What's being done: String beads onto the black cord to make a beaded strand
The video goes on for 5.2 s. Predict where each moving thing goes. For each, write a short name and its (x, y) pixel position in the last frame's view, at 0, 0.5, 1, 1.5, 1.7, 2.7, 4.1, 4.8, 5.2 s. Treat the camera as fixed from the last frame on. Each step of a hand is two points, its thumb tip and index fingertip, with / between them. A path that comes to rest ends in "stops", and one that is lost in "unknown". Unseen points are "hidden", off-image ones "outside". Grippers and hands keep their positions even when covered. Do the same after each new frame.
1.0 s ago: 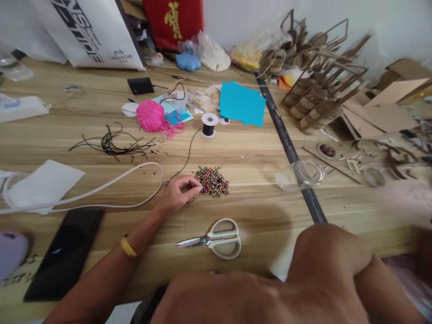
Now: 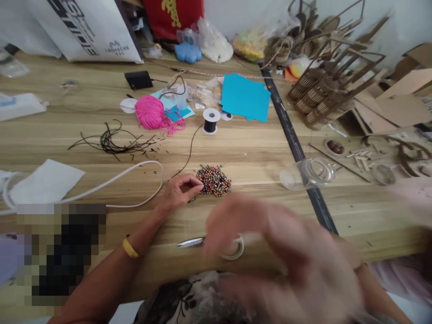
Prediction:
black cord strung with beads: (171, 178) (169, 180) (169, 180) (169, 181) (173, 176) (169, 180) (178, 170) (167, 180) (166, 180)
right hand: (220, 210)/(219, 200) (206, 192)/(207, 190) (208, 191)/(208, 193) (218, 181)/(214, 180) (217, 191)/(213, 188) (212, 200)/(208, 179) (209, 195)/(205, 194) (210, 191)/(208, 187) (211, 191)/(207, 188)

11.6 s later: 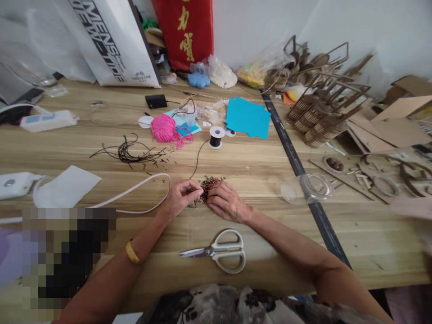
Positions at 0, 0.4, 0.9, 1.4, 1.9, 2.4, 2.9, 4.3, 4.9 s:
black cord strung with beads: (187, 179) (175, 188) stops
left hand: (204, 192)/(201, 194) (208, 196)/(206, 199) (208, 197)/(206, 200) (208, 197)/(206, 200) stops
right hand: (209, 206)/(206, 204) (213, 201)/(209, 199) (214, 199)/(210, 196) (214, 198)/(211, 196) (214, 199)/(211, 197) stops

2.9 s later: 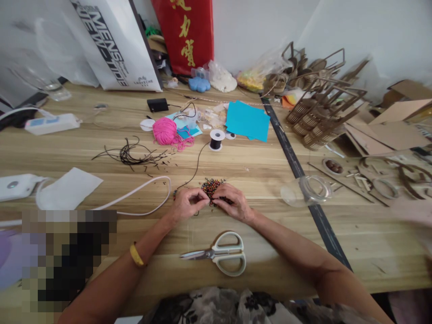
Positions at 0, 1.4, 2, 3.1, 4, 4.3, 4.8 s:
black cord strung with beads: (175, 190) (176, 191) (176, 190) (177, 190) (183, 186) (183, 185) (188, 181)
right hand: (214, 203)/(212, 200) (214, 204)/(212, 201) (214, 205)/(211, 202) (216, 206)/(213, 204) (210, 215)/(210, 208) (211, 208)/(211, 204) (209, 211)/(200, 205)

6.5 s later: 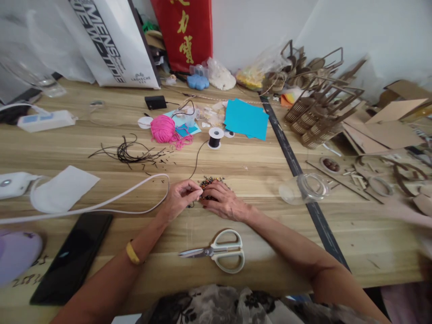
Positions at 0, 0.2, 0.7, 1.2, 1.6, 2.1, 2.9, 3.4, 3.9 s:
black cord strung with beads: (187, 179) (187, 180) (187, 180) (175, 189) stops
left hand: (204, 193)/(200, 195) (204, 193)/(201, 194) (204, 193)/(201, 195) (212, 206)/(208, 208) (215, 215)/(215, 218) (217, 214)/(217, 217) (220, 223)/(218, 225) stops
right hand: (206, 208)/(201, 204) (205, 205)/(200, 204) (210, 205)/(205, 199) (228, 182)/(228, 182) (238, 204)/(237, 204) (230, 205)/(230, 207) (239, 201)/(240, 201) (227, 209)/(237, 203) (224, 205)/(235, 201)

